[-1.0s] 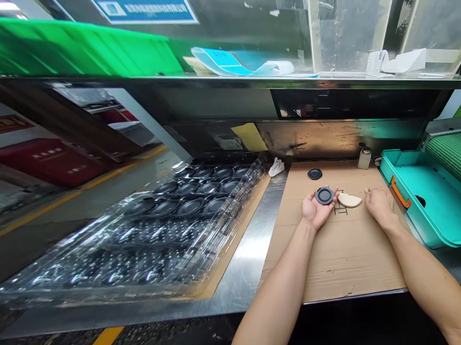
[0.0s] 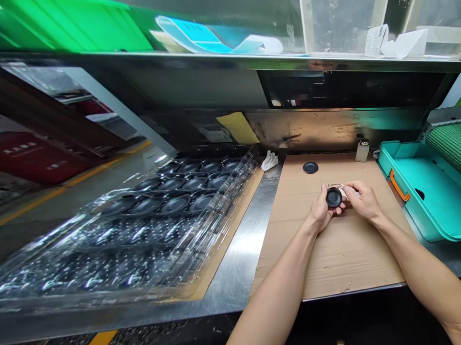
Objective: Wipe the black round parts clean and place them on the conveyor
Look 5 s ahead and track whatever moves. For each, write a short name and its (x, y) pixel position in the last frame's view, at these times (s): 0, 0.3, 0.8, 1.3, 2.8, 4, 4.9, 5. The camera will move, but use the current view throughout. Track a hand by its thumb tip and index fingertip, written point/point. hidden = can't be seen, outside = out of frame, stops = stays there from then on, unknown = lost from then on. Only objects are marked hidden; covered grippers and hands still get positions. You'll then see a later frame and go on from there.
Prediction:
black round plastic part: (333, 198) (338, 204) (340, 207) (328, 199) (321, 200) hidden hidden hidden
black round plastic part: hidden hidden hidden hidden hidden outside (386, 164) (345, 178)
white cloth glove: (347, 191) (347, 196) (349, 200) (343, 193) (379, 200) stops
left hand: (326, 182)/(341, 188) (332, 186)/(346, 204) (336, 187)/(348, 207) (322, 189)/(340, 195) (323, 190)/(322, 202) (367, 193)/(356, 171) (399, 159)/(389, 152) (355, 171)/(347, 164)
right hand: (345, 188)/(342, 189) (342, 195)/(339, 195) (345, 199)/(343, 202) (346, 191)/(343, 193) (343, 200)/(341, 191) (334, 203)/(333, 197) unknown

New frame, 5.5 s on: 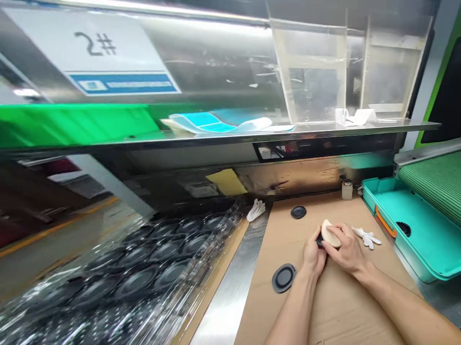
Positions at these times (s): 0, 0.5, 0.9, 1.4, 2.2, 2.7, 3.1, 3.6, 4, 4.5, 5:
black round plastic part: (321, 241) (326, 236) (324, 236) (327, 234) (328, 237) (327, 237) (326, 241) (326, 237) (325, 234) (325, 235) (322, 230)
cream half-round sponge: (329, 233) (315, 226) (303, 231) (310, 229) (326, 224) (311, 229) (308, 234) (310, 233) (317, 224) (320, 224) (319, 237)
left hand: (324, 225)/(326, 226) (323, 224)/(334, 220) (320, 225)/(328, 222) (321, 225)/(328, 222) (324, 225)/(330, 224) (323, 225)/(329, 223) (324, 224)/(329, 224) (323, 224)/(330, 225) (322, 222)/(331, 225) (319, 223)/(330, 225) (315, 221)/(322, 219)

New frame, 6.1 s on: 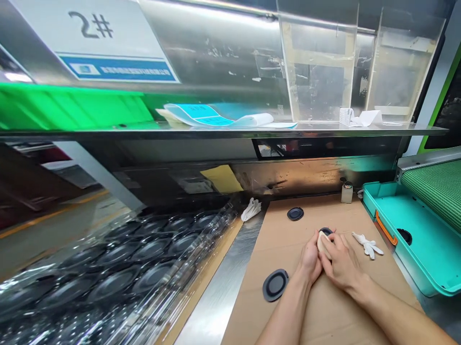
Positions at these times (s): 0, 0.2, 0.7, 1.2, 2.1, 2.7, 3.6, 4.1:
black round plastic part: (326, 233) (325, 232) (323, 237) (311, 234) (318, 237) (332, 248) (327, 249) (320, 243)
cream half-round sponge: (323, 242) (323, 240) (333, 235) (341, 238) (336, 243) stops
white cloth glove: (368, 245) (368, 245) (368, 245) (368, 245) (343, 231) (338, 241) (340, 241) (337, 236)
left hand: (321, 228)/(329, 226) (320, 228)/(328, 226) (322, 229)/(330, 224) (300, 229)/(313, 223) (309, 226)/(327, 230) (329, 230)/(341, 247) (324, 233)/(338, 246) (317, 235)/(333, 239)
right hand: (328, 245)/(324, 230) (326, 246)/(323, 231) (328, 246)/(326, 229) (336, 242)/(337, 230) (343, 229)/(341, 231) (337, 240)/(335, 243) (338, 238)/(335, 241) (339, 230)/(337, 234)

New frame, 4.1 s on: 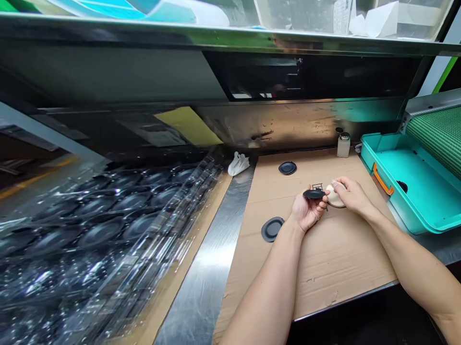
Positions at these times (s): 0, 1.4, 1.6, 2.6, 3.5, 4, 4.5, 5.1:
black round plastic part: (314, 195) (332, 202) (327, 200) (315, 189) (323, 187) (316, 193) (292, 173) (289, 169)
cream half-round sponge: (334, 197) (334, 197) (334, 197) (324, 188) (335, 187) stops
white cloth glove: (331, 188) (338, 192) (339, 192) (372, 203) stops
left hand: (311, 187)/(328, 191) (330, 186)/(339, 202) (322, 183)/(335, 197) (308, 182)/(318, 176) (335, 190)/(309, 166) (318, 189)/(316, 189) (301, 181)/(295, 159) (300, 163)/(292, 148)
right hand: (334, 183)/(332, 187) (335, 194)/(332, 198) (337, 192)/(335, 196) (321, 203)/(314, 193) (333, 196)/(329, 188) (331, 196)/(329, 189) (331, 197)/(330, 192) (329, 199)/(329, 194)

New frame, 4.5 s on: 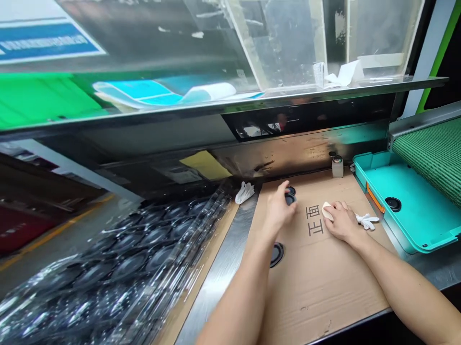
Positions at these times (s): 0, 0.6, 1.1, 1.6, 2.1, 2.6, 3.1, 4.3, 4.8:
black round plastic part: (393, 204) (393, 204) (400, 209) (348, 198) (305, 211) (321, 222) (319, 221) (316, 219) (302, 213)
white cloth glove: (367, 220) (367, 220) (367, 220) (367, 220) (348, 205) (327, 209) (329, 213) (341, 155) (341, 158)
left hand: (298, 205)/(292, 184) (298, 186)/(291, 173) (397, 216)/(404, 205) (338, 190)/(348, 188) (298, 203)/(314, 200) (315, 205)/(327, 221) (313, 205)/(327, 222) (315, 206)/(330, 221) (300, 206)/(312, 205)

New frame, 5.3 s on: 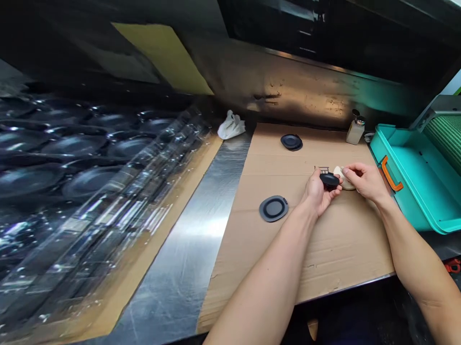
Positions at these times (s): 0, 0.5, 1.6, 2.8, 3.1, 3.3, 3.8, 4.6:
black round plastic part: (329, 180) (337, 188) (331, 186) (335, 189) (336, 190) (334, 190) (324, 182) (330, 177)
white cloth glove: (341, 172) (345, 181) (346, 181) (341, 181) (341, 182) (340, 181) (348, 172) (364, 136)
left hand: (319, 168)/(339, 173) (332, 165)/(341, 190) (322, 167)/(338, 183) (330, 169)/(340, 183) (330, 169)/(339, 188) (331, 172)/(339, 187) (317, 171)/(334, 175) (323, 165)/(341, 172)
right hand: (343, 170)/(342, 173) (340, 180)/(338, 183) (348, 181)/(345, 186) (338, 179)/(335, 182) (339, 181)/(337, 184) (339, 181)/(337, 184) (346, 168)/(342, 172) (365, 131)/(363, 137)

